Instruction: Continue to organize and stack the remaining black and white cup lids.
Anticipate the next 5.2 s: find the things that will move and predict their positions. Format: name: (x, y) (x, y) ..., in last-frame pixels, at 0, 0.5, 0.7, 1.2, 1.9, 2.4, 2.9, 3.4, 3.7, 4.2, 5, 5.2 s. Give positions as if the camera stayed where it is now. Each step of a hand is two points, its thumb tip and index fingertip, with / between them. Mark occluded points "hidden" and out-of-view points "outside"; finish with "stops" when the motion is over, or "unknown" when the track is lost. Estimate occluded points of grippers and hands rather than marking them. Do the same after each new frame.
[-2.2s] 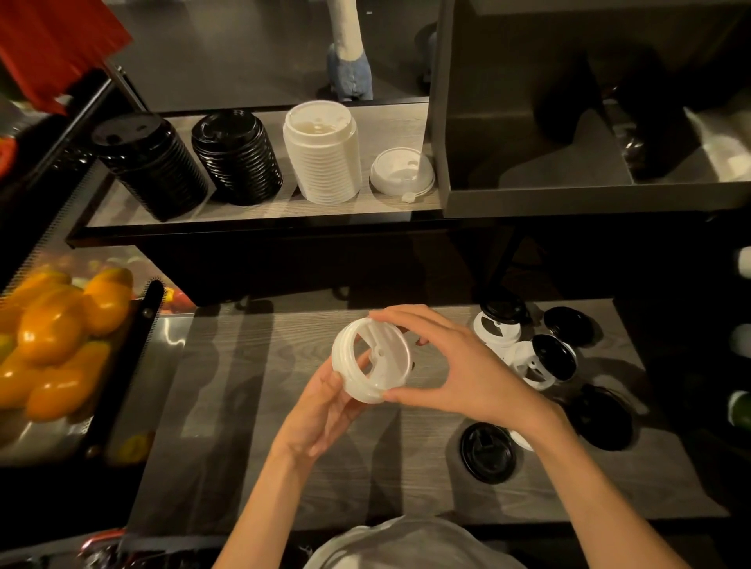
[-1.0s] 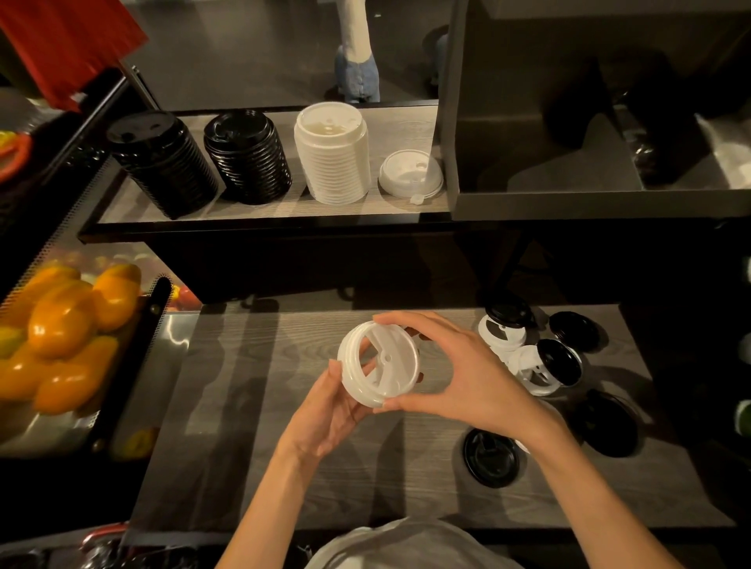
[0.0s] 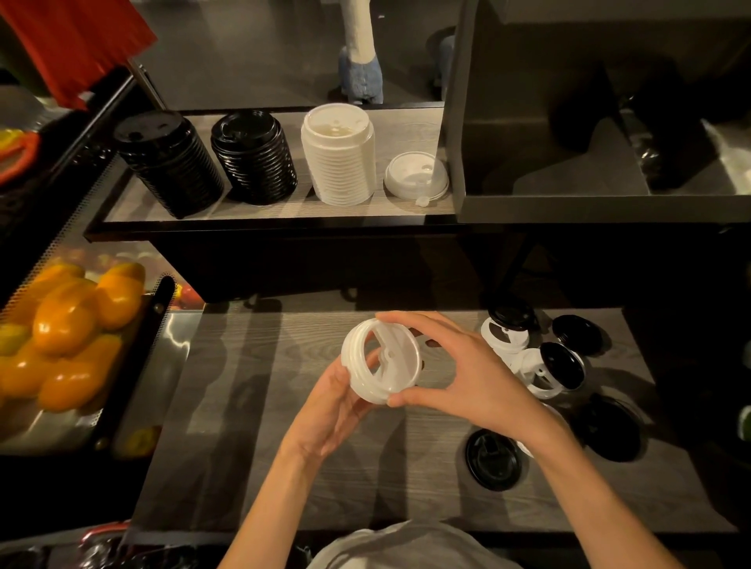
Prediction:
small bunch of white cup lids: (381, 360) (362, 347) (356, 345) (330, 265) (331, 113) (337, 117) (332, 111) stops
white cup lid: (528, 448) (528, 448) (528, 448) (528, 448) (528, 448) (528, 448) (528, 448) (544, 428) (543, 433) (540, 421) (458, 304) (418, 218)
translucent cup lid: hidden hidden hidden hidden hidden hidden hidden hidden hidden hidden (405, 305) (377, 233)
glossy black cup lid: (494, 459) (494, 459) (494, 459) (494, 459) (494, 459) (494, 459) (494, 459) (504, 464) (475, 435) (469, 432) stops
left hand: (368, 357)/(390, 327) (339, 358)/(369, 320) (332, 367)/(364, 320) (320, 271)/(331, 240) (321, 166)/(301, 134) (324, 169)/(310, 133) (393, 288)/(396, 278) (502, 498)/(510, 434) (476, 465)/(476, 407) (512, 392)/(519, 387) (391, 265)/(431, 283) (373, 191)/(411, 214)
right hand: (389, 402)/(381, 317) (368, 386)/(361, 301) (359, 383)/(352, 298) (323, 312)/(316, 214) (349, 139)/(298, 99) (359, 143)/(303, 105) (449, 245)/(439, 213) (540, 471)/(541, 407) (532, 463)/(535, 406) (503, 445)/(520, 379) (411, 337)/(412, 263) (390, 277)/(393, 196)

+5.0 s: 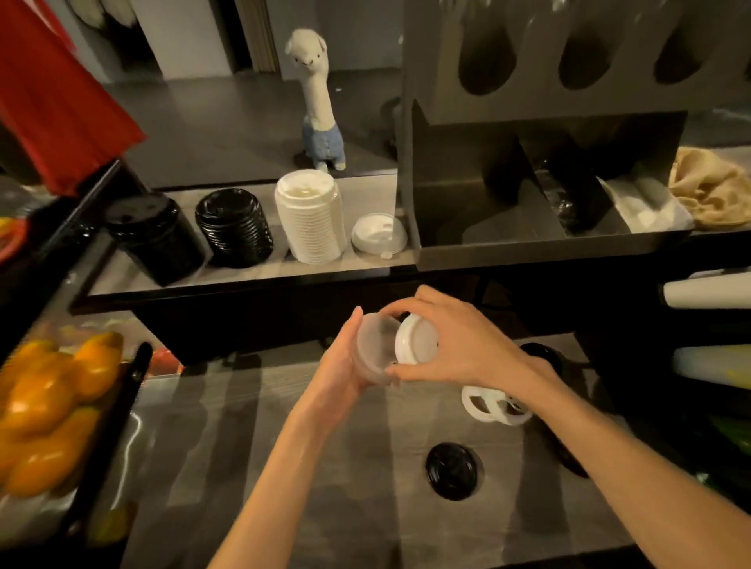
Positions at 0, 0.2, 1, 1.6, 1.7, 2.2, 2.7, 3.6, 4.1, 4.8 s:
white cup lid: (417, 341) (383, 280) (394, 205) (387, 203) (368, 201) (328, 261) (325, 265) (325, 270) (309, 262) (292, 166)
translucent cup lid: (375, 347) (358, 292) (376, 230) stops
left hand: (362, 312)/(399, 325) (340, 251)/(376, 267) (327, 231)/(343, 230) (335, 237)/(348, 233) (325, 231)/(344, 233) (316, 244)/(353, 234) (304, 266)/(340, 251) (316, 278)/(341, 259) (278, 266)/(322, 243) (265, 220)/(257, 200)
right hand: (385, 375)/(380, 309) (361, 323)/(358, 255) (374, 242)/(376, 204) (346, 232)/(366, 197) (319, 189)/(350, 188) (339, 277)/(320, 221) (309, 299)/(323, 219) (314, 309)/(327, 226) (318, 301)/(313, 218) (277, 179)/(299, 149)

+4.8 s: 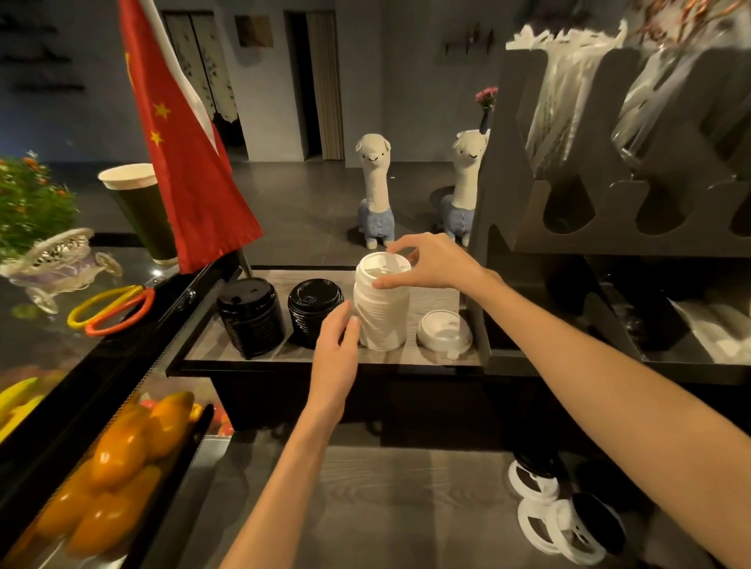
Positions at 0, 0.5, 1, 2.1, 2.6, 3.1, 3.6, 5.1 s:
white cup lid: (575, 533) (575, 533) (575, 533) (552, 546) (503, 523) (452, 525) (467, 522) (436, 490)
white cup lid: (540, 524) (540, 524) (540, 524) (540, 524) (540, 524) (514, 545) (475, 518) (441, 486)
left hand: (354, 315)/(347, 295) (366, 319)/(358, 295) (433, 441)/(441, 439) (544, 517)/(549, 512) (472, 491)/(496, 485) (432, 496)/(453, 491) (446, 497)/(462, 490) (404, 465)/(428, 450)
right hand: (370, 282)/(386, 254) (370, 293)/(385, 263) (503, 453)/(500, 442) outside/(556, 529) (505, 561)/(516, 490) outside/(505, 507) (475, 537)/(486, 484) (436, 526)/(442, 446)

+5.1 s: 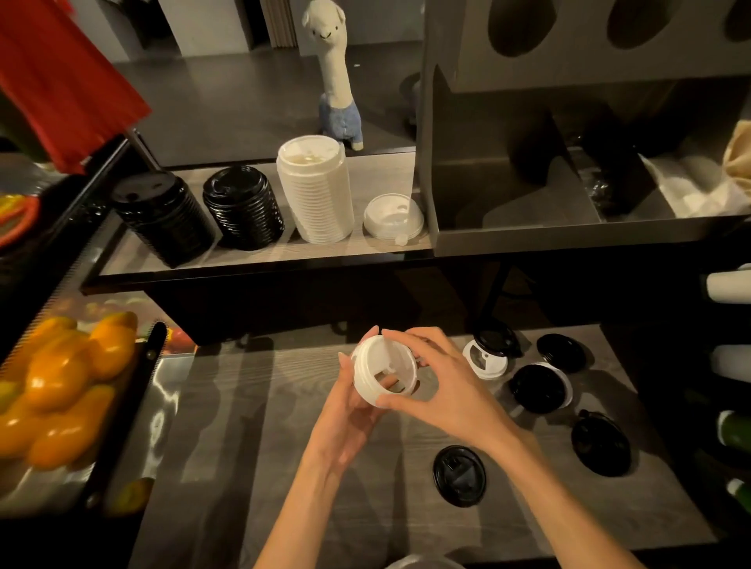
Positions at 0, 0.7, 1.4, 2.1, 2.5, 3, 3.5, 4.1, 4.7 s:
glossy black cup lid: (460, 475) (460, 475) (460, 475) (460, 475) (459, 472) (447, 465) (429, 419) (382, 396) (190, 301)
large black cup lid: (602, 443) hidden hidden hidden (592, 428) (565, 443) (503, 411) (417, 373) (207, 248)
white cup lid: (381, 372) (312, 135) (304, 150) hidden hidden hidden hidden hidden hidden
white cup lid: (387, 368) (316, 126) (303, 142) stops
left hand: (349, 354)/(378, 337) (253, 197)/(273, 190) (290, 201)/(273, 144) (366, 298)/(376, 286) (460, 469)/(464, 426) (454, 491)/(453, 432) (436, 424)/(432, 405) (398, 368)/(403, 361) (175, 260)/(204, 252)
right hand: (379, 403)/(386, 331) (297, 166)/(307, 89) (282, 177)/(311, 122) (460, 309)/(464, 274) (565, 434)/(583, 407) (547, 465)/(566, 424) (517, 412)/(512, 407) (426, 371)/(429, 338) (215, 278)/(204, 210)

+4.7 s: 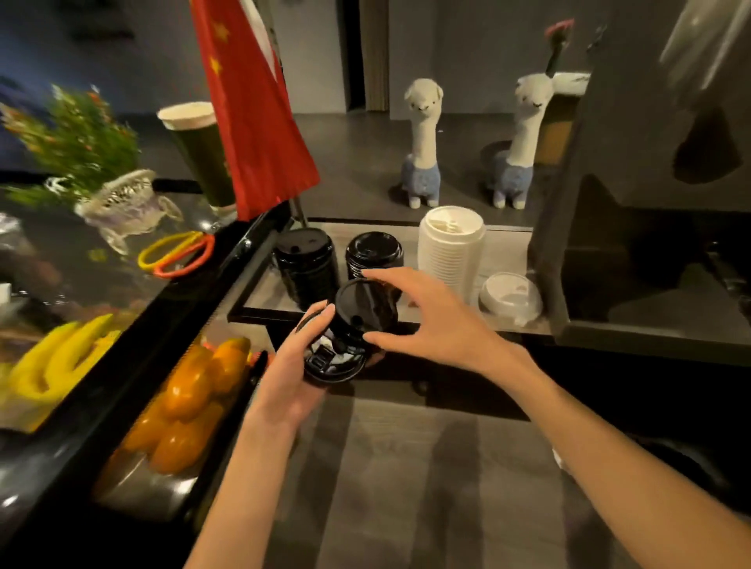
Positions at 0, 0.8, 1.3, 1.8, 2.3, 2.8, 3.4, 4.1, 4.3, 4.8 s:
glossy black cup lid: (333, 350) (255, 299) (252, 298) (262, 270) (362, 227) (368, 246) (373, 247) (373, 247) (373, 247) hidden
large black cup lid: (366, 309) (298, 238) (299, 241) (300, 242) (301, 244) (301, 244) (301, 244) (301, 244) hidden hidden
black cup lid: (647, 506) (647, 506) (647, 506) (647, 506) (647, 506) (647, 506) (647, 506) (645, 503) (644, 503) (616, 531)
black cup lid: (681, 469) (681, 469) (681, 469) (681, 469) (681, 469) (681, 469) (681, 469) (681, 469) (681, 469) (650, 483)
left hand: (333, 313)/(350, 307) (271, 281)/(272, 259) (268, 268)/(272, 258) (238, 241)/(281, 235) (315, 261)/(336, 255) (338, 272)/(339, 263) (331, 281)/(349, 279) (545, 480)/(551, 484) (576, 499)/(573, 483) (584, 494)/(596, 446)
right hand: (368, 336)/(365, 274) (296, 250)/(294, 217) (302, 254)/(295, 221) (275, 291)/(258, 234) (365, 236)/(350, 198) (363, 257)/(357, 226) (368, 224)/(365, 201) (640, 520)/(653, 481) (648, 531)/(669, 471) (603, 545)/(618, 493)

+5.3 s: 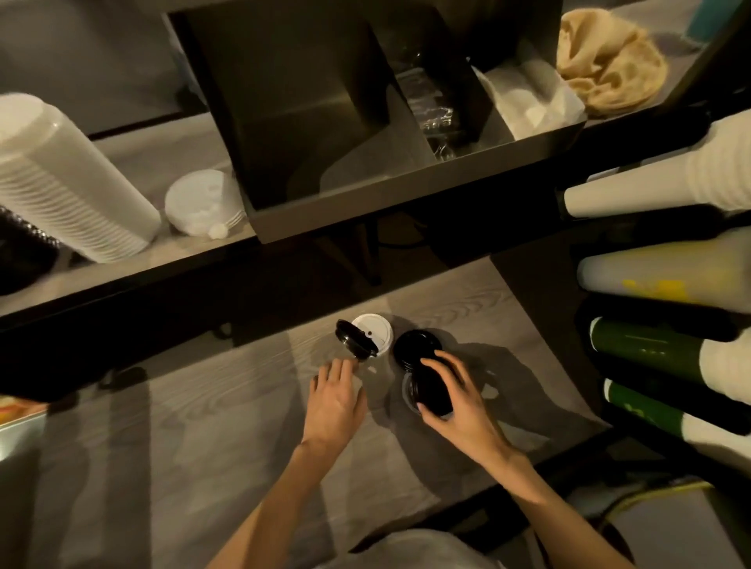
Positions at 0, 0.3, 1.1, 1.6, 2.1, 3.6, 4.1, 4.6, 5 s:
black cup lid: (432, 388) (471, 371) (474, 373) (474, 373) (474, 373) (474, 373) (474, 373) hidden hidden
black cup lid with tab: (356, 339) (357, 337) (346, 380) (343, 386) stops
white cup lid: (372, 334) (372, 334) (372, 334) (377, 335) (358, 381) (179, 478) outside outside outside
white cup lid: (412, 392) (412, 392) (405, 389) (448, 411) (446, 430) (129, 512) outside outside outside
left hand: (363, 390)/(356, 367) (375, 368)/(341, 318) (363, 399)/(334, 343) (384, 358)/(369, 316) (366, 402)/(348, 356) (180, 464)/(237, 412) (6, 471)/(115, 395) outside outside
right hand: (417, 406)/(423, 361) (452, 382)/(472, 343) (425, 382)/(423, 373) (442, 392)/(440, 387) (425, 444)/(454, 399) (205, 512)/(185, 415) (53, 507)/(12, 405) outside outside

